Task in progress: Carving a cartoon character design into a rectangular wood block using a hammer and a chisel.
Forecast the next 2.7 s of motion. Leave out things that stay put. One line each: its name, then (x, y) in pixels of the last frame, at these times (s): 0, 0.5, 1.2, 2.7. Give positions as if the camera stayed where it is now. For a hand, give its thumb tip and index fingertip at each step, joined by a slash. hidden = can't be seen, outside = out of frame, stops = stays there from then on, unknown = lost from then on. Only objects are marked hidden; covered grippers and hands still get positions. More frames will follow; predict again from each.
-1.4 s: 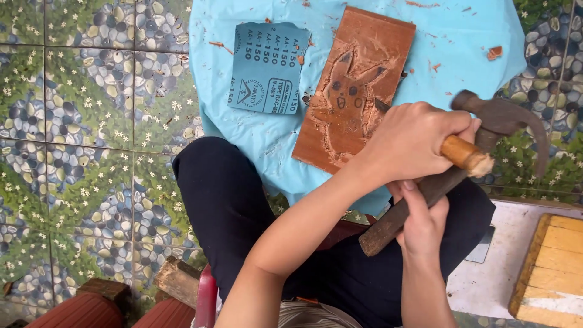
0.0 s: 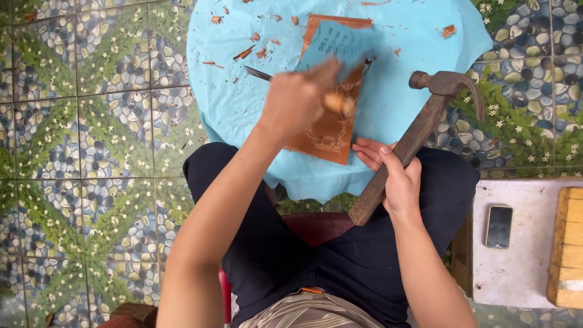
chisel with wooden handle: (305, 92) (323, 124) (322, 124) (178, 114)
blue sandpaper sheet: (337, 50) (343, 79) (342, 70) (252, 51)
left hand: (326, 91)/(333, 88) (335, 121)/(346, 107) (331, 116)/(334, 116) (191, 81)/(196, 115)

